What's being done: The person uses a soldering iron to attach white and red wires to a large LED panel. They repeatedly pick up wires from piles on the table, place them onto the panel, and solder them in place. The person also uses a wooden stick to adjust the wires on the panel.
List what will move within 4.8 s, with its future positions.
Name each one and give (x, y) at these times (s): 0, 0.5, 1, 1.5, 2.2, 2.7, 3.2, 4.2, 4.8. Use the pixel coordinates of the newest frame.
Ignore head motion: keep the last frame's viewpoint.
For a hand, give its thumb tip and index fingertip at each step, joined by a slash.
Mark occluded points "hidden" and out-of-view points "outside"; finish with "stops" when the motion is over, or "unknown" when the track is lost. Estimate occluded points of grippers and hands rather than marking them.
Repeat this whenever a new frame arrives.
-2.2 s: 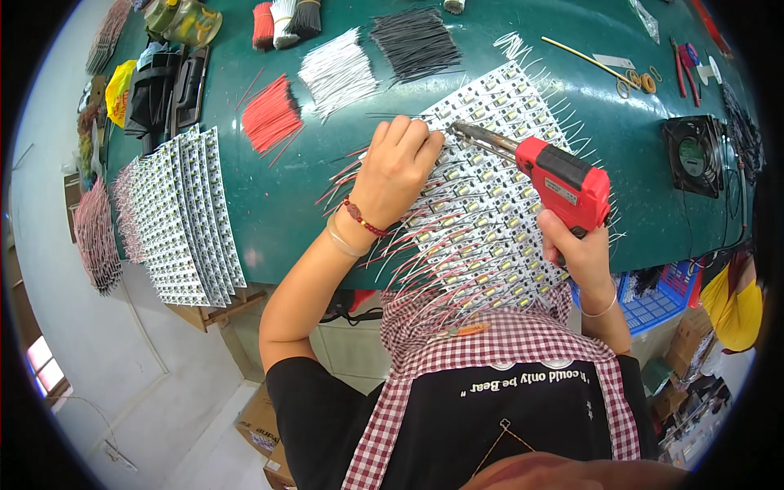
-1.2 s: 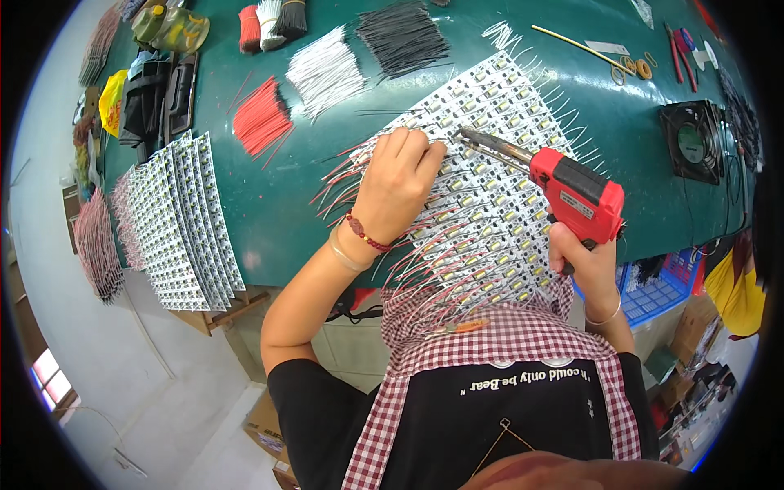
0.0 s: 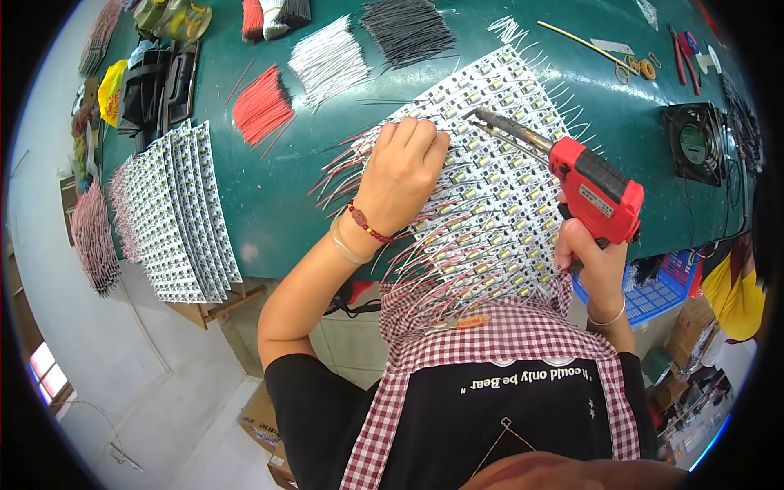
red soldering gun: (593, 187) (593, 208) (578, 215) (590, 220) (586, 233) (593, 235) (595, 252) (586, 258) (589, 256)
left hand: (429, 154)/(442, 139) (438, 168)/(449, 147) (441, 168)/(456, 152) (442, 167)/(455, 152) (451, 188)/(462, 166) (453, 183)/(468, 164) (458, 198)/(475, 179) (460, 201)/(471, 182) (461, 199)/(470, 185)
right hand: (562, 224)/(565, 214) (566, 243)/(564, 238) (548, 250)/(553, 235) (557, 254)/(560, 240) (555, 265)/(555, 262) (561, 264)/(561, 258) (564, 278)/(563, 269) (557, 282)/(555, 264) (557, 283)/(556, 268)

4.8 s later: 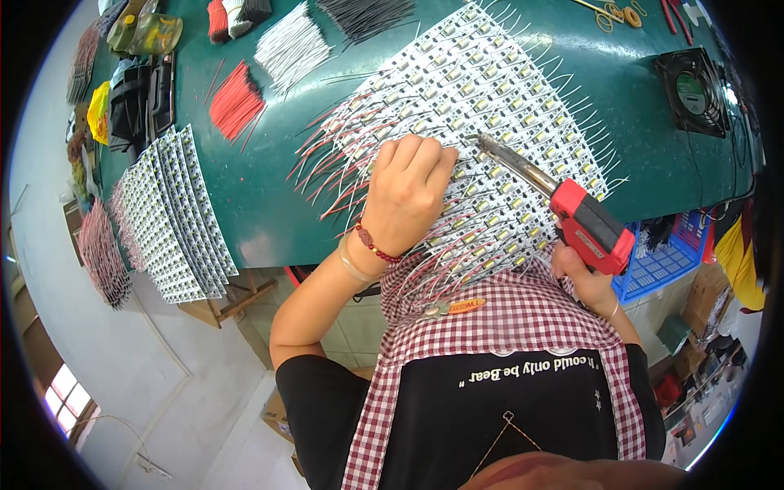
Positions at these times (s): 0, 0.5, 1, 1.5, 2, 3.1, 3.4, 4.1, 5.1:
red soldering gun: (590, 225) (596, 227) (589, 230) (583, 233) (592, 235) (594, 246) (593, 247) (586, 255) (597, 258)
left hand: (440, 171)/(448, 154) (428, 165)/(438, 149) (445, 181)/(463, 159) (446, 182)/(462, 160) (447, 177)/(463, 159) (461, 192)/(475, 172) (461, 191)/(471, 172) (461, 200)/(478, 184) (458, 218)/(481, 202)
right hand: (556, 257)/(555, 241) (562, 254)/(560, 251) (558, 257)/(556, 231) (554, 260)/(554, 243) (561, 262)/(560, 229) (562, 271)/(559, 241) (563, 270)/(560, 237) (557, 276)/(557, 278) (564, 278)/(560, 278)

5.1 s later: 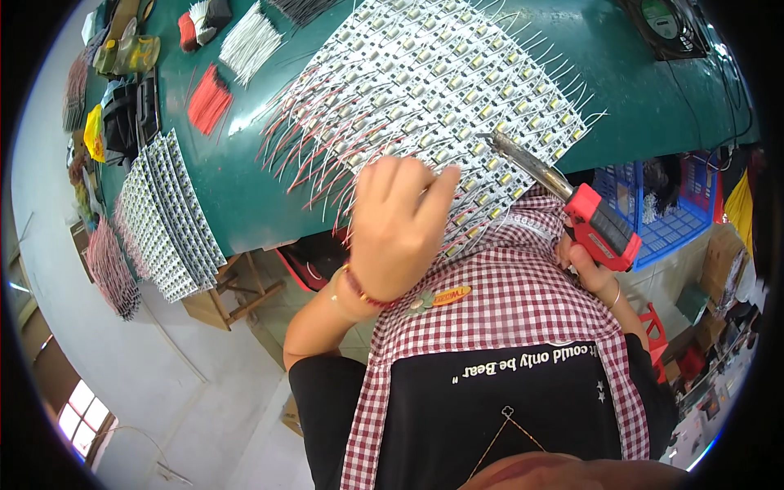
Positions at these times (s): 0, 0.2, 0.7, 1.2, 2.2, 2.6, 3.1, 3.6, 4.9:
red soldering gun: (601, 225) (595, 231) (586, 234) (593, 234) (591, 248) (594, 248) (589, 244) (594, 244) (589, 254)
left hand: (427, 188)/(448, 167) (443, 178)/(460, 161) (442, 178)/(460, 159) (446, 179)/(460, 160) (454, 188)/(472, 173) (456, 188)/(471, 171) (457, 190)/(469, 172) (456, 189)/(468, 173) (461, 194)/(475, 184)
right hand: (565, 252)/(561, 252) (559, 259)/(557, 257) (554, 262)/(555, 252) (557, 257)/(557, 255) (556, 271)/(557, 262) (557, 272)/(558, 264) (555, 270)/(555, 263) (557, 266)/(557, 264) (551, 276)/(554, 271)

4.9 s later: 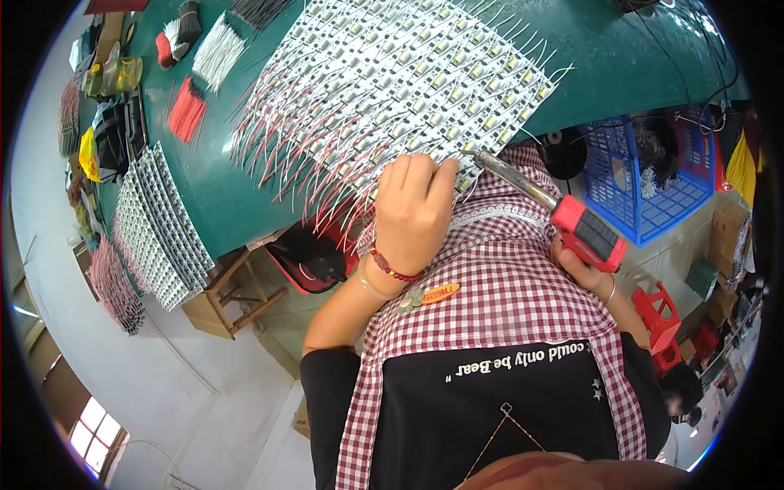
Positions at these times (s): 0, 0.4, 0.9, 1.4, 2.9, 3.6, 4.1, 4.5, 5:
red soldering gun: (588, 232) (589, 229) (601, 230) (592, 238) (617, 195) (639, 77) (645, 55) (658, 47) (650, 32)
large wired LED panel: (397, 88) (397, 88) (397, 88) (397, 88) (387, 91) (347, 89) stops
small bunch of red wires: hidden hidden hidden hidden hidden hidden (197, 113) (181, 118) (197, 125)
left hand: (439, 175)/(451, 163) (440, 175)/(453, 161) (397, 209)/(416, 187) (447, 186)/(463, 172) (473, 204)/(479, 174) (240, 125)/(227, 116) (212, 112)/(206, 114) (184, 115)/(186, 107) (184, 121)/(189, 107)
right hand: (550, 258)/(552, 253) (554, 261)/(554, 252) (562, 255)/(562, 257) (557, 264)/(559, 257) (594, 226)/(582, 185) (630, 105)/(598, 76) (636, 81)/(597, 51) (648, 75)/(608, 38) (636, 64)/(592, 25)

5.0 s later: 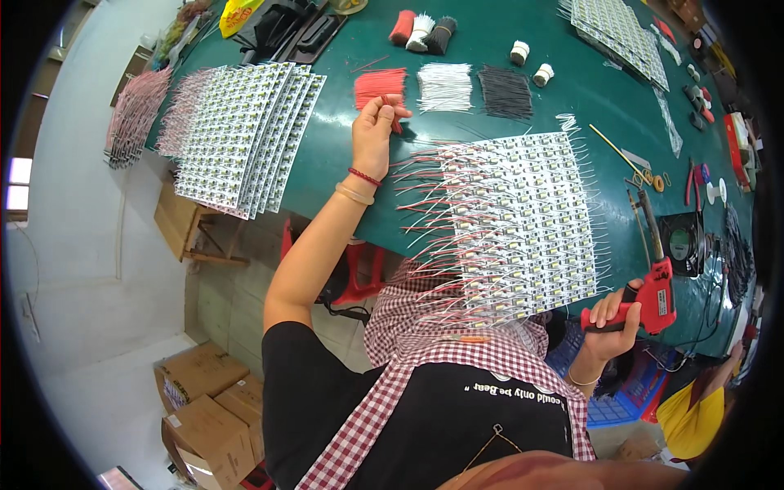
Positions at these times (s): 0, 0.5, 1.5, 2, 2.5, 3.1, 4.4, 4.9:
red soldering gun: (655, 294) (622, 229) (581, 238) (577, 246) (592, 244) (597, 210) (582, 215) (580, 216)
small bunch of red wires: (393, 116) (528, 213) (547, 254) (548, 260) (550, 257) (501, 158) stops
left hand: (390, 103)/(400, 99) (522, 214)/(524, 215) (545, 258)/(541, 257) (542, 260)/(541, 259) (542, 252)/(547, 248) (483, 156)/(499, 151) (486, 159)/(499, 152) (489, 164)/(497, 155)
right hand: (639, 303)/(634, 277) (578, 251)/(587, 239) (553, 261)/(567, 241) (553, 267)/(572, 239) (554, 265)/(569, 250) (577, 225)/(571, 234) (557, 233)/(560, 235) (557, 234)/(559, 238)

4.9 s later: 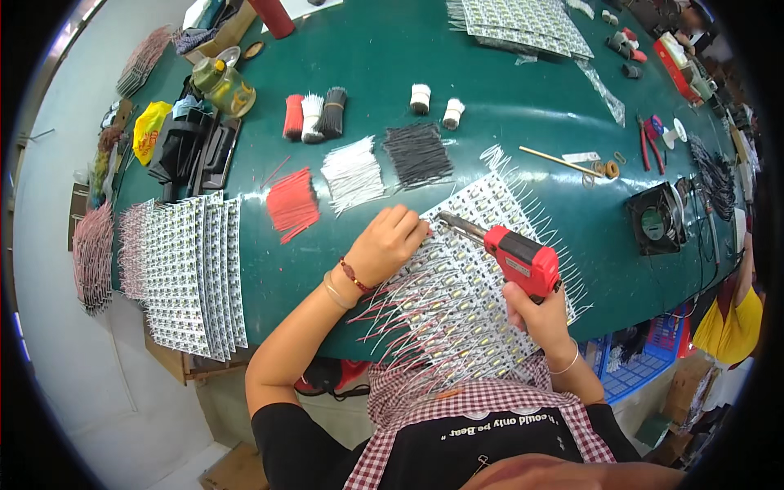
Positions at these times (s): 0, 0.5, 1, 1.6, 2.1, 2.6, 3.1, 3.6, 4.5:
red soldering gun: (522, 260) (531, 256) (525, 257) (531, 261) (551, 270) (530, 275) (545, 274) (545, 290) (545, 293)
small bunch of red wires: (429, 232) (428, 226) (427, 228) (429, 233) (430, 245) (438, 246) (437, 246) (444, 258) (444, 254)
left hand: (419, 238)/(423, 228) (420, 236)/(423, 227) (417, 238)/(425, 226) (417, 238)/(424, 228) (408, 249)/(420, 237) (425, 250)/(432, 241) (423, 249)/(433, 241) (430, 264)/(442, 253) (428, 258)/(442, 250)
right hand: (502, 288)/(507, 287) (512, 283)/(510, 278) (509, 283)/(510, 294) (510, 289)/(513, 290) (531, 298)/(527, 285) (509, 305)/(515, 294) (527, 300)/(523, 297) (528, 316)/(524, 305) (527, 316)/(524, 320)

